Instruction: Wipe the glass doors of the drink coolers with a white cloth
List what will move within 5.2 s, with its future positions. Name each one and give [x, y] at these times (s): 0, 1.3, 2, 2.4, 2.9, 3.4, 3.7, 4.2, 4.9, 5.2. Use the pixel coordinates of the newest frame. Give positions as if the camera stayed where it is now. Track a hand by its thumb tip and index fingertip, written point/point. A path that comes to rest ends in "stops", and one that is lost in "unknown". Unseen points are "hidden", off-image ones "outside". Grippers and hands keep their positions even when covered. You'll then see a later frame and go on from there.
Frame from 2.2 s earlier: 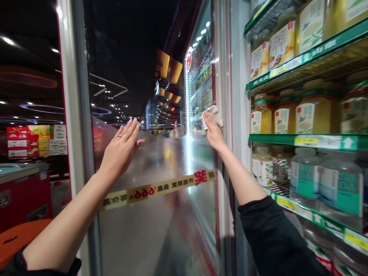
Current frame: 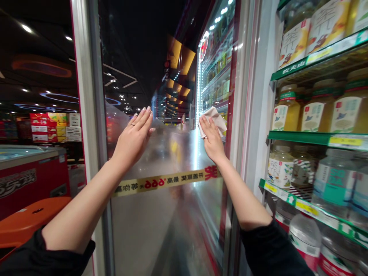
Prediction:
white cloth: [213, 121] [167, 120] [156, 121] [137, 117] [127, 101] [128, 114] [131, 113] [135, 123] [131, 136] [137, 138]
glass cooler door with yellow sticker strip: [167, 147] [168, 146] [161, 146] [161, 145] [159, 144] [159, 145] [161, 145] stops
left hand: [152, 129]/[156, 112] [105, 135]/[107, 111] [99, 142]/[94, 117] [99, 143]/[90, 118] [100, 143]/[87, 120] [98, 144]/[87, 122] [98, 143]/[91, 121] [96, 143]/[93, 122] [97, 143]/[100, 121] [96, 142]/[102, 121]
right hand: [207, 137]/[197, 118] [170, 139]/[151, 118] [158, 138]/[135, 116] [140, 135]/[114, 115] [129, 121]/[103, 99] [131, 133]/[106, 113] [134, 133]/[107, 112] [136, 143]/[111, 123] [132, 156]/[107, 140] [137, 157]/[116, 141]

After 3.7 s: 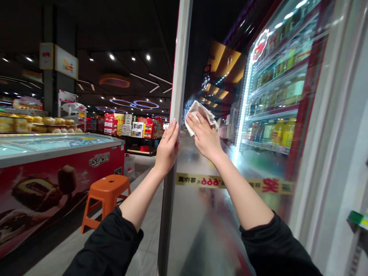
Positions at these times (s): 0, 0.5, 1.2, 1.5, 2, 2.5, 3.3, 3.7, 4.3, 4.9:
white cloth: [200, 117] [201, 126] [196, 137] [201, 138] [200, 141] [207, 142] [215, 149] [226, 142] [230, 154] [242, 154]
left hand: [175, 139]/[180, 123] [175, 139]/[181, 124] [177, 139]/[182, 123] [176, 139]/[182, 123] [176, 139]/[181, 123] [176, 157]/[184, 142] [186, 163]/[199, 150] [194, 165]/[211, 152] [196, 171]/[216, 160] [213, 169]/[229, 157]
right hand: [199, 134]/[183, 116] [199, 142]/[184, 125] [195, 154]/[179, 138] [199, 155]/[184, 139] [198, 158]/[183, 143] [203, 159]/[189, 141] [213, 161]/[201, 146] [222, 158]/[211, 140] [228, 168]/[218, 151] [243, 168]/[231, 149]

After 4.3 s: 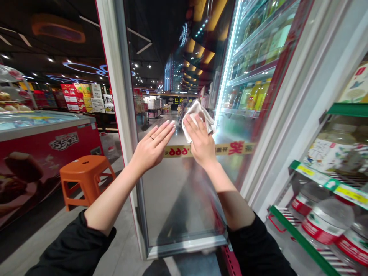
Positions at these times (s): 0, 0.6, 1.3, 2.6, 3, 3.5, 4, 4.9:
white cloth: [198, 120] [211, 119] [250, 119] [266, 119] [256, 131] [251, 140] [238, 135] [221, 133]
glass cooler door with yellow sticker strip: [194, 117] [198, 115] [194, 114] [198, 116] [197, 117] [193, 119] [195, 122] [194, 129]
left hand: [159, 143]/[177, 128] [177, 138]/[191, 122] [186, 137]/[192, 116] [188, 138]/[193, 117] [187, 138]/[192, 116] [187, 138]/[190, 118] [181, 138]/[187, 120] [161, 155]/[170, 142]
right hand: [196, 136]/[184, 117] [211, 134]/[199, 114] [239, 134]/[234, 112] [257, 133]/[255, 112] [245, 143]/[244, 124] [240, 151]/[239, 133] [230, 150]/[225, 131] [214, 147]/[210, 128]

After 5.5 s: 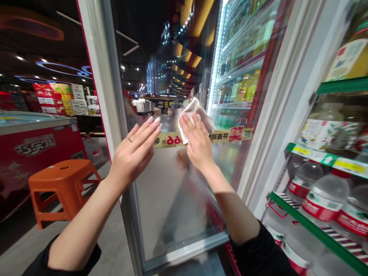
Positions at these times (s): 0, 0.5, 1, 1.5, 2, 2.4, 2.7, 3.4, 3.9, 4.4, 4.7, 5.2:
white cloth: [195, 119] [184, 122] [155, 132] [150, 107] [149, 102] [150, 122] [155, 142] [157, 152] [167, 157] [164, 168] [164, 159] [166, 145]
glass cooler door with yellow sticker strip: [193, 106] [195, 112] [198, 108] [202, 104] [201, 110] [195, 119] [193, 121] [189, 128] [193, 130] [192, 131] [193, 130] [194, 126]
left hand: [149, 145]/[164, 128] [150, 152]/[169, 141] [120, 146]/[116, 123] [124, 150]/[117, 129] [125, 160]/[118, 143] [126, 174]/[120, 161] [128, 176]/[119, 166] [128, 178]/[119, 165] [127, 178]/[121, 163] stops
right hand: [196, 138]/[186, 114] [184, 140]/[169, 119] [158, 149]/[133, 132] [151, 131]/[123, 108] [149, 129]/[119, 103] [152, 143]/[126, 122] [158, 157]/[133, 144] [157, 168]/[134, 153] [165, 172]/[145, 160] [165, 179]/[143, 169] [165, 174]/[144, 161] [168, 161]/[147, 147]

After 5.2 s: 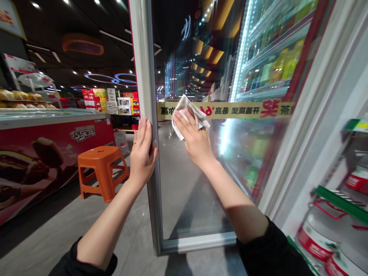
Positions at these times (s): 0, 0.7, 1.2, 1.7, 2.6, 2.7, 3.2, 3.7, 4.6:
white cloth: [190, 116] [204, 127] [223, 125] [234, 124] [280, 122] [285, 115] [292, 120] [289, 132] [271, 146]
glass cooler door with yellow sticker strip: [221, 87] [224, 85] [226, 87] [225, 88] [224, 92] [224, 92] [224, 93] stops
left hand: [151, 145]/[151, 122] [155, 143]/[162, 121] [190, 136]/[204, 117] [192, 137]/[202, 115] [195, 140]/[206, 115] [195, 140]/[206, 115] [198, 139]/[205, 116] [198, 139]/[208, 116] [198, 139]/[205, 117]
right hand: [190, 134]/[172, 117] [206, 139]/[188, 127] [222, 139]/[208, 123] [235, 139]/[223, 121] [268, 139]/[266, 113] [272, 134]/[273, 107] [279, 135]/[278, 112] [276, 145]/[278, 124] [262, 160]/[257, 141]

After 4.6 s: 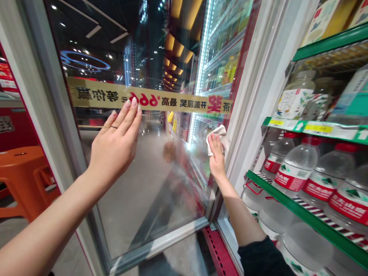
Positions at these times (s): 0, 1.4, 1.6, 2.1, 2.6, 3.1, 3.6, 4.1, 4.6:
white cloth: [218, 140] [174, 138] [179, 138] [159, 146] [132, 144] [121, 145] [129, 149] [127, 159] [125, 164]
glass cooler door with yellow sticker strip: [161, 81] [152, 84] [154, 86] [155, 89] [153, 93] [152, 94] [151, 95] [146, 98] [145, 104]
left hand: [137, 133]/[145, 107] [100, 155]/[118, 136] [96, 160]/[106, 139] [81, 182]/[79, 166] [83, 202]/[77, 172] [85, 204]/[76, 174] [83, 206]/[79, 174] [80, 209]/[73, 178] [83, 205]/[74, 179]
right hand: [212, 153]/[207, 136] [171, 154]/[161, 133] [174, 153]/[164, 132] [160, 162]/[139, 144] [134, 161]/[104, 143] [124, 162]/[87, 143] [129, 166]/[100, 149] [130, 176]/[100, 158] [126, 183]/[101, 162]

